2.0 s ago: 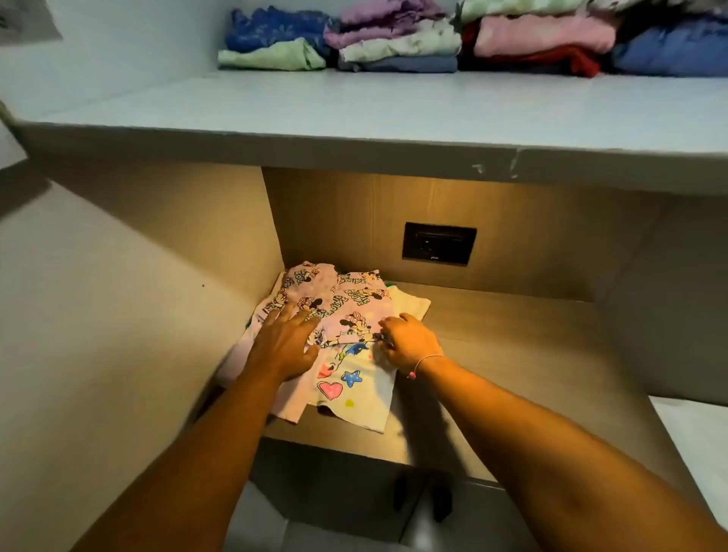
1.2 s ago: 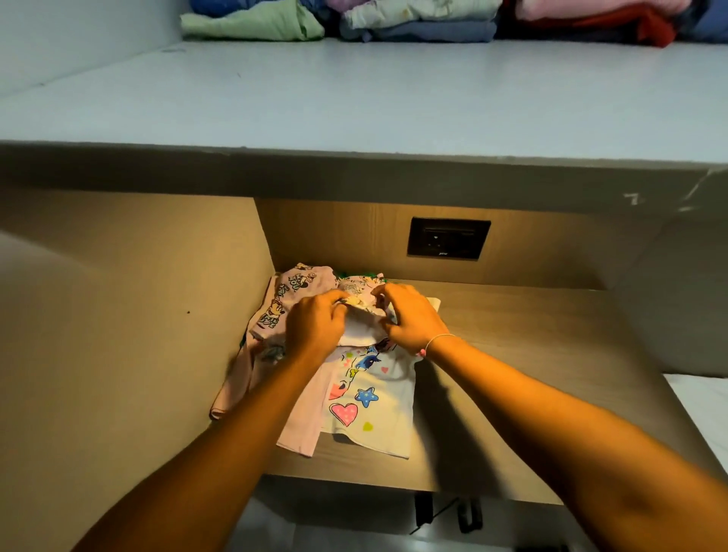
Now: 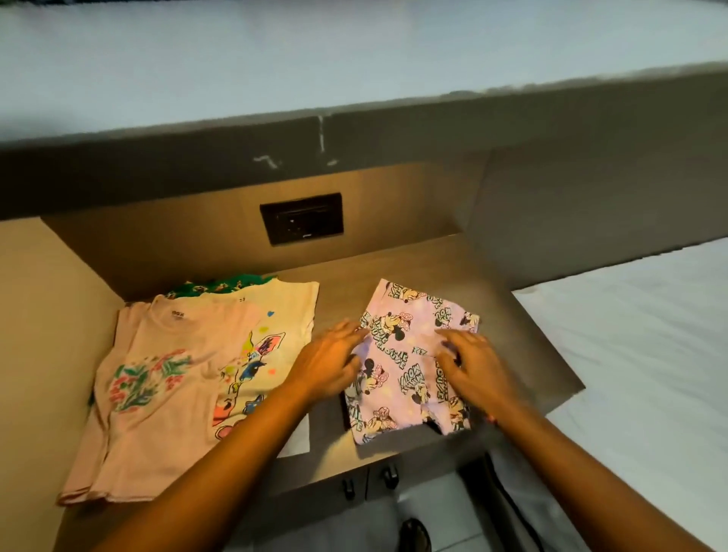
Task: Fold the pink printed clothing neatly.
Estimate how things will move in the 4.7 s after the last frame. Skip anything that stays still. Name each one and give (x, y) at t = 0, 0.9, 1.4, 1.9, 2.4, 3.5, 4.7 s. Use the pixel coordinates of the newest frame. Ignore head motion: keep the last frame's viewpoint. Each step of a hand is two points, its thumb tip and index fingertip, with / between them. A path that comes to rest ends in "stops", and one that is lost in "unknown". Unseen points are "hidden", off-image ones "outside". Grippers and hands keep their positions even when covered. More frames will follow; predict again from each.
pink Minnie Mouse print shorts: (407, 364) (418, 364) (427, 366) (430, 360) (422, 360) (408, 376) (513, 335)
left hand: (362, 353)/(367, 326) (380, 453)/(379, 431) (383, 322)/(378, 319) (424, 376)/(403, 341) (389, 345)/(402, 308) (394, 357)/(375, 342) (497, 340)/(488, 348)
right hand: (438, 351)/(436, 329) (481, 441)/(471, 419) (484, 363)/(481, 350) (461, 383)/(455, 348) (444, 433)/(440, 385) (429, 373)/(435, 350) (516, 332)/(529, 337)

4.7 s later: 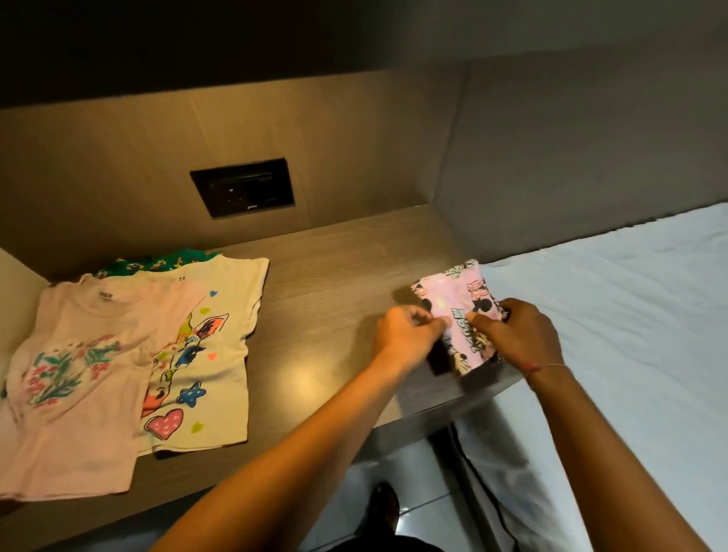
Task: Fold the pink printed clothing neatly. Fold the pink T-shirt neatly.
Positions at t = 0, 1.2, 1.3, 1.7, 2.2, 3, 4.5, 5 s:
pink Minnie Mouse print shorts: (461, 316) (463, 334) stops
pink floral T-shirt: (80, 387) (80, 387) (80, 387) (23, 370) (17, 364) outside (299, 328) (302, 357)
left hand: (448, 320)/(438, 328) (203, 390)/(155, 368) (175, 407)/(130, 383) (101, 400)/(58, 385) (31, 419)/(30, 420) outside (264, 339)/(252, 303) (245, 489)/(242, 433)
right hand: (469, 311)/(484, 316) (239, 350)/(231, 306) (210, 358)/(205, 317) (130, 352)/(138, 312) (158, 330)/(151, 305) (192, 205)/(156, 188) (362, 307)/(376, 281) (398, 424)/(392, 395)

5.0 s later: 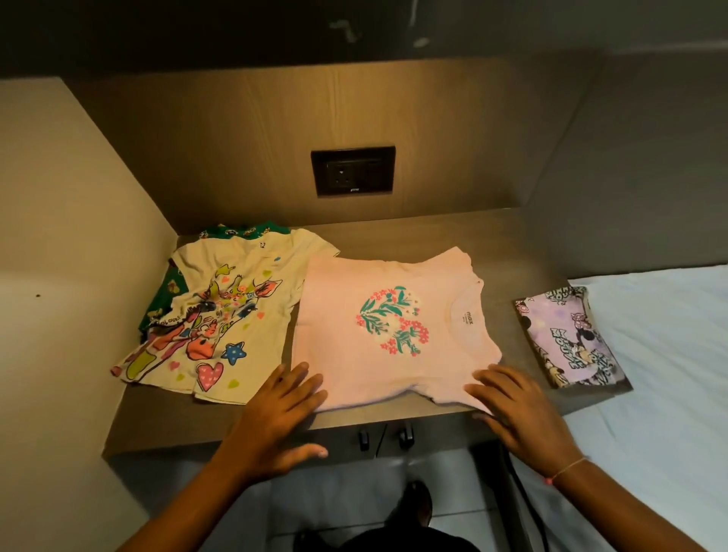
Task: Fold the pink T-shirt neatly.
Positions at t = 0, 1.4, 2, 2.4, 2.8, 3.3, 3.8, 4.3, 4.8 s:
pink floral T-shirt: (392, 332) (399, 342) (398, 343) (405, 353) (406, 334) (400, 330) (395, 333) (402, 353) (395, 339)
left hand: (327, 442)/(326, 393) (339, 315)/(337, 298) (322, 319)/(327, 307) (345, 361)/(340, 325) (375, 325)/(373, 294) (381, 301)/(389, 266) (395, 424)/(396, 408) (377, 339)/(375, 349) (393, 354)/(378, 302)
right hand: (474, 416)/(470, 387) (457, 313)/(447, 292) (469, 318)/(468, 311) (472, 362)/(452, 326) (471, 394)/(463, 348) (428, 413)/(428, 367) (436, 428)/(420, 396) (428, 341)/(427, 321) (411, 320)/(414, 285)

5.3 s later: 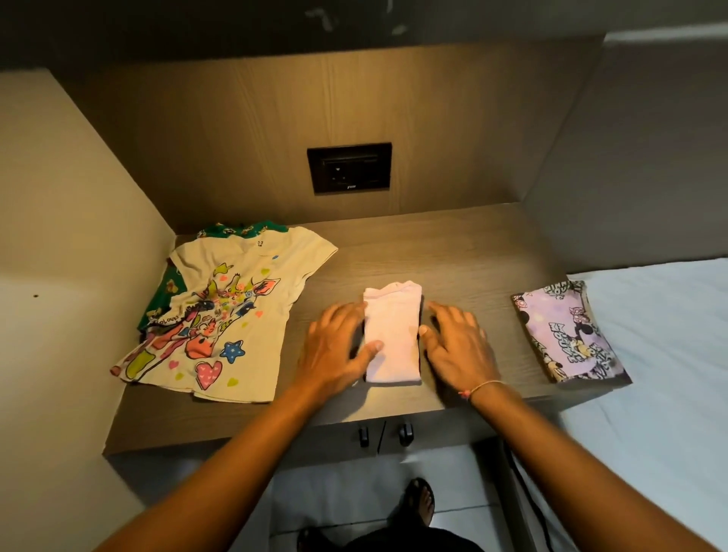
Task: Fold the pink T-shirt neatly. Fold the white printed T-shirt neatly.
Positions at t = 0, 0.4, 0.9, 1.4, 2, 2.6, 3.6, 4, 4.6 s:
pink floral T-shirt: (392, 333) (391, 332) (497, 313) (590, 313) (561, 311) stops
white giraffe print T-shirt: (222, 315) (222, 315) (222, 315) (222, 315) (222, 315) (222, 315) (213, 303) (163, 280) (381, 177)
left hand: (381, 341)/(364, 306) (375, 325)/(366, 320) (472, 331)/(454, 283) (573, 342)/(545, 279) (429, 333)/(402, 283) (260, 442)/(254, 407) (179, 382)/(188, 361) (11, 278)/outside (227, 176)/(246, 150)
right hand: (424, 324)/(428, 302) (396, 335)/(407, 331) (499, 330)/(513, 308) (582, 324)/(610, 290) (509, 300)/(513, 260) (334, 327)/(320, 294) (300, 281)/(296, 276) (336, 183)/(321, 175) (522, 110)/(513, 105)

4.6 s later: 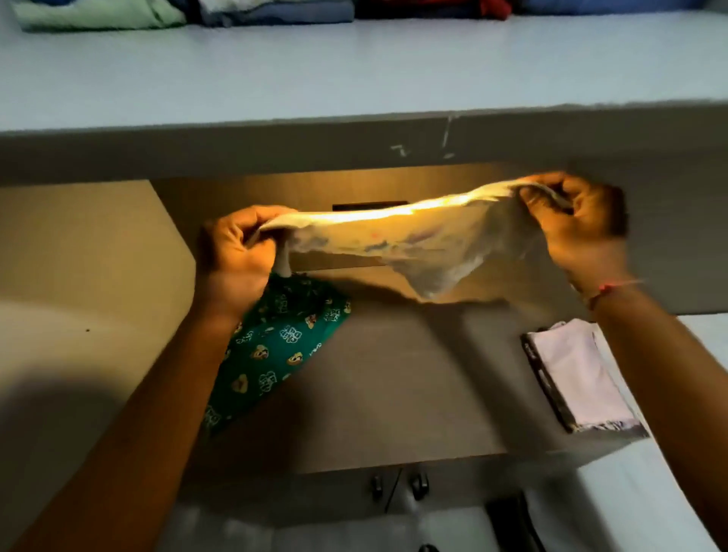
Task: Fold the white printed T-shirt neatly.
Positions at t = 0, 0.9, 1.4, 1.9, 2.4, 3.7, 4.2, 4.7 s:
white giraffe print T-shirt: (409, 237) (401, 364) (404, 367) (417, 392) (413, 397) (406, 409) (405, 409) (421, 373)
left hand: (278, 232)/(296, 212) (349, 356)/(337, 326) (333, 482)/(335, 424) (309, 443)/(322, 434) (328, 356)/(322, 364) (312, 407)/(323, 392) (379, 437)/(347, 389) (400, 330)/(405, 306)
right hand: (527, 185)/(520, 181) (440, 352)/(449, 319) (489, 488)/(476, 438) (544, 443)/(536, 423) (485, 339)/(487, 334) (498, 418)/(490, 407) (471, 440)/(458, 391) (459, 451)/(452, 422)

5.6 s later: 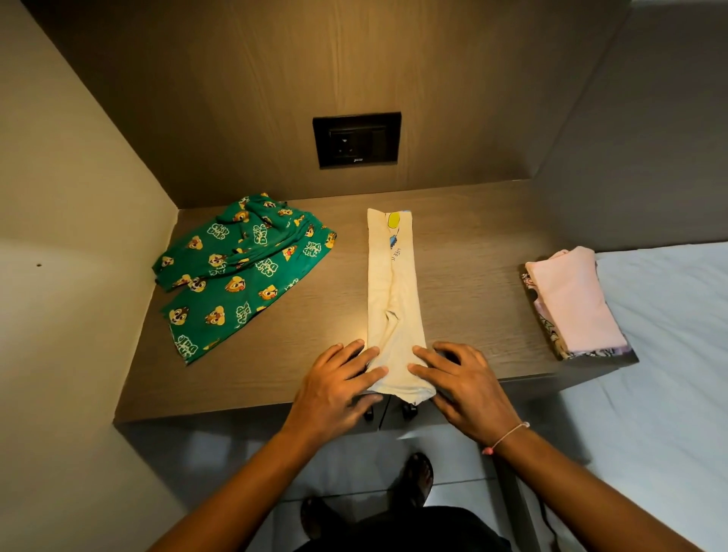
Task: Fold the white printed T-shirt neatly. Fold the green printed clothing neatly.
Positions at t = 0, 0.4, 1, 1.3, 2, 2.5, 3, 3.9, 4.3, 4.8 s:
white giraffe print T-shirt: (395, 305) (398, 333) (396, 312) (395, 312) (394, 303) (427, 290) (582, 288) (585, 294) stops
green cartoon print shorts: (237, 271) (237, 271) (237, 271) (237, 271) (237, 271) (237, 271) (237, 271) (237, 271) (237, 271) (308, 316)
left hand: (380, 396)/(385, 367) (379, 382)/(380, 378) (392, 263)/(382, 255) (391, 331)/(389, 278) (382, 303)/(375, 295) (419, 299)/(410, 269) (585, 295)/(563, 245) (437, 293)/(418, 250) (244, 333)/(213, 302) (236, 421)/(251, 395)
right hand: (430, 395)/(413, 365) (434, 393)/(425, 384) (417, 273)/(428, 273) (410, 317)/(414, 278) (403, 306)/(413, 303) (443, 299)/(460, 264) (602, 281)/(625, 233) (516, 272)/(523, 230) (315, 276)/(306, 246) (393, 385)/(388, 345)

